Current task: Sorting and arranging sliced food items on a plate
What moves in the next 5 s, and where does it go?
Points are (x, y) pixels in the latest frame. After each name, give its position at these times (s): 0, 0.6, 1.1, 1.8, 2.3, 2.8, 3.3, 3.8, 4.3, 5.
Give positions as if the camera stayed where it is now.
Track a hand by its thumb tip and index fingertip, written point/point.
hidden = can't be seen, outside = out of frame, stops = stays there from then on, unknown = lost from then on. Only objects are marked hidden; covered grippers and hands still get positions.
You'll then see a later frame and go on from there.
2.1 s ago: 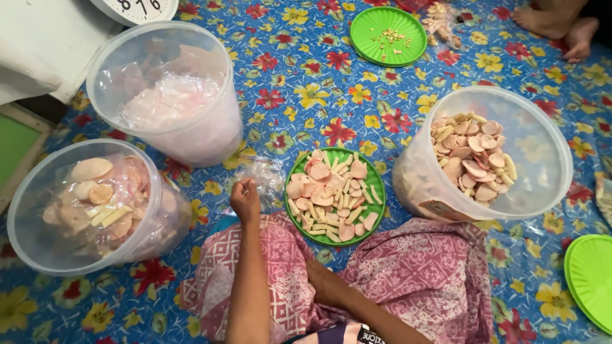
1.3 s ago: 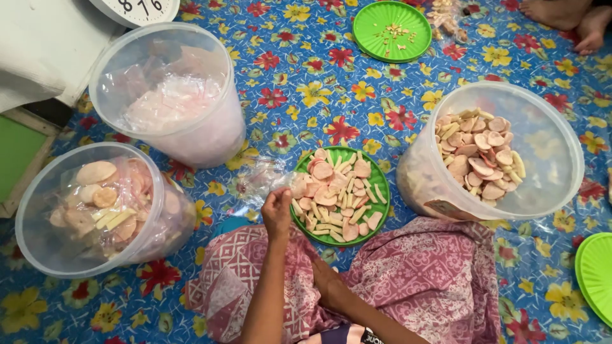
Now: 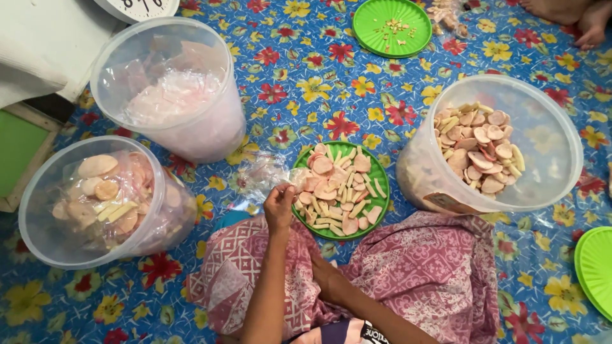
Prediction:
small clear plastic bag: (295, 180) (298, 180) (302, 185) (340, 216) (337, 217) (339, 218) (342, 221) (339, 222) (340, 233) (335, 219)
left hand: (291, 190)/(292, 186) (293, 191)/(293, 189) (297, 194)/(299, 191) (337, 217)/(336, 215) (328, 209)/(329, 209) (328, 209)/(329, 208) (330, 214)/(330, 213) (325, 211)/(325, 213) (339, 232)/(337, 223) (324, 208)/(323, 206)
right hand: (320, 287)/(306, 256) (318, 281)/(309, 260) (319, 283)/(310, 261) (351, 221)/(353, 218) (351, 221)/(349, 219) (352, 222)/(356, 213) (359, 219)/(361, 213) (360, 220)/(363, 215) (345, 228)/(344, 222) (352, 222)/(353, 217)

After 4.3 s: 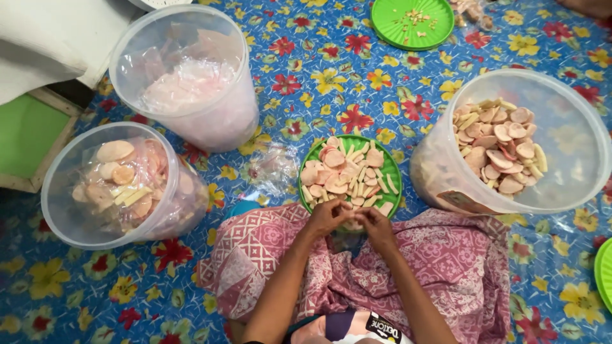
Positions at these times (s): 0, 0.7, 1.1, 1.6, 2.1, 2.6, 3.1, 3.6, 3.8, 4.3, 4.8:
small clear plastic bag: (352, 221) (347, 207) (352, 212) (353, 222) (357, 223) (358, 220) (351, 208) (350, 216) (349, 217) (341, 203) (342, 199)
left hand: (351, 220)/(349, 211) (336, 196)/(336, 193) (347, 202)/(345, 197) (357, 215)/(352, 211) (356, 217)/(350, 217) (357, 214)/(353, 213) (345, 204)/(346, 197) (353, 217)/(354, 201) (353, 220)/(352, 204) (340, 204)/(337, 197) (338, 200)/(337, 194)
right hand: (357, 216)/(356, 210) (365, 211)/(365, 206) (361, 212)/(362, 209) (352, 219)/(353, 216) (360, 215)/(362, 213) (358, 214)/(356, 207) (358, 212)/(362, 207) (355, 217)/(357, 212) (353, 223)/(353, 215) (374, 212)/(372, 204) (371, 204)/(371, 196)

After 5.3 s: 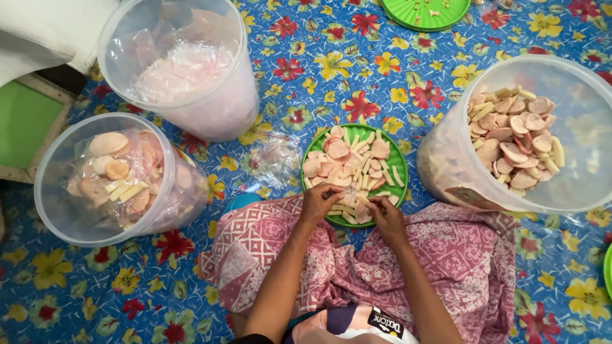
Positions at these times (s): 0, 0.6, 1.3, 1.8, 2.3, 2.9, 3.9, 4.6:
small clear plastic bag: (348, 200) (353, 209) (356, 210) (346, 193) (337, 180) (342, 186) (353, 205) (355, 205)
bunch of pale yellow potato sticks: hidden hidden hidden hidden (349, 196) (366, 197) (360, 202) (352, 197)
left hand: (344, 198)/(343, 191) (347, 208)/(348, 200) (353, 214)/(355, 203) (341, 193)/(341, 185) (333, 186)/(332, 178) (337, 192)/(338, 184) (346, 204)/(347, 191) (350, 209)/(352, 188)
right hand: (370, 206)/(369, 200) (365, 209)/(364, 204) (365, 208)/(368, 204) (369, 201)/(371, 198) (351, 217)/(353, 208) (372, 208)/(378, 201) (369, 208)/(374, 200) (366, 204)/(368, 196)

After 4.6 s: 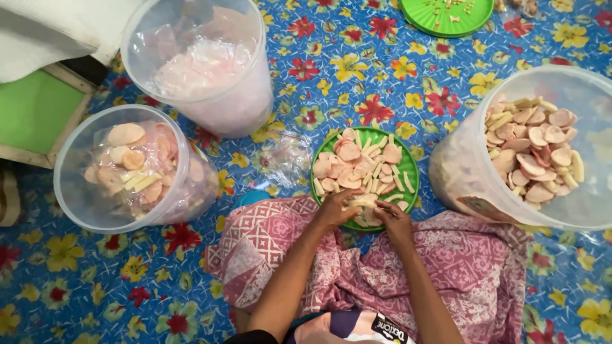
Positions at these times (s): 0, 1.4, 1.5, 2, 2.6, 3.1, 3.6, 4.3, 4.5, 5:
small clear plastic bag: (364, 209) (361, 207) (362, 207) (352, 214) (353, 217) (355, 221) (354, 222) (355, 220) (351, 214) (235, 135)
bunch of pale yellow potato sticks: (362, 202) (358, 213) (359, 214) (347, 219) (348, 221) (350, 224) (351, 224) (352, 224) (347, 219) (237, 133)
left hand: (359, 214)/(362, 192) (356, 210)/(360, 194) (358, 211)/(361, 197) (358, 205)/(358, 201) (359, 207)/(356, 206) (360, 209)/(353, 210) (360, 209)/(353, 212) (360, 204)/(353, 208) (353, 203)/(348, 206) (218, 161)/(212, 165)
right hand: (376, 210)/(378, 201) (369, 210)/(379, 196) (369, 210)/(378, 196) (363, 214)/(369, 199) (361, 215)/(363, 209) (365, 217)/(365, 218) (361, 216)/(361, 216) (365, 212)/(367, 219) stops

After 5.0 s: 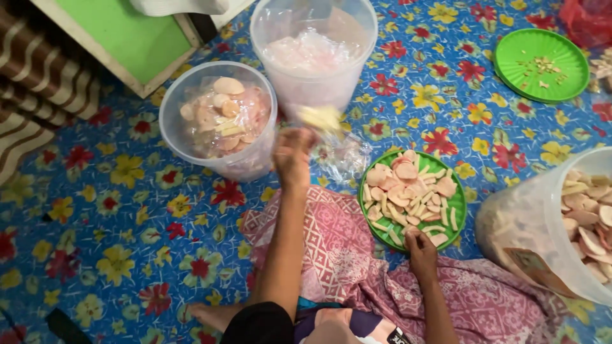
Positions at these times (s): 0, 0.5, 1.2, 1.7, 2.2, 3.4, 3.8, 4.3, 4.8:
small clear plastic bag: (319, 119) (218, 120) stops
small clear plastic bag: hidden hidden hidden (348, 151) (402, 219) (408, 226) (405, 233) (406, 233) (410, 234)
bunch of pale yellow potato sticks: (320, 118) (215, 121) stops
left hand: (308, 134)/(301, 136) (339, 154)/(333, 150) (354, 180)/(350, 167) (339, 148)/(339, 147) (394, 203)/(392, 203) (403, 215)/(404, 209) (410, 228)/(405, 222) (407, 224)/(403, 222) (412, 227)/(407, 226)
right hand: (407, 234)/(405, 237) (406, 232)/(405, 234) (406, 231)/(405, 232) (409, 230)/(406, 231) (422, 229)/(416, 223) (413, 230)/(411, 228) (409, 230)/(408, 229) (410, 229)/(411, 229) (416, 232)/(410, 227)

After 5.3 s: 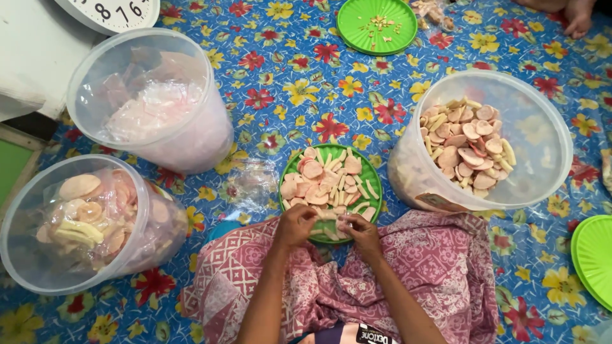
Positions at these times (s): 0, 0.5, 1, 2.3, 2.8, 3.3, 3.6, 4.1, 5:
small clear plastic bag: (328, 226) (330, 223) (332, 223) (303, 191) (300, 190) stops
left hand: (316, 221)/(316, 215) (324, 225)/(322, 209) (326, 229)/(325, 212) (295, 199)/(291, 195) (289, 197)/(287, 193) stops
right hand: (339, 229)/(341, 220) (339, 230)/(341, 219) (333, 232)/(336, 222) (326, 243)/(320, 236) (313, 267)/(301, 260) (318, 272)/(307, 269) (321, 293)/(299, 255) (322, 291)/(302, 259) (317, 289)/(300, 261)

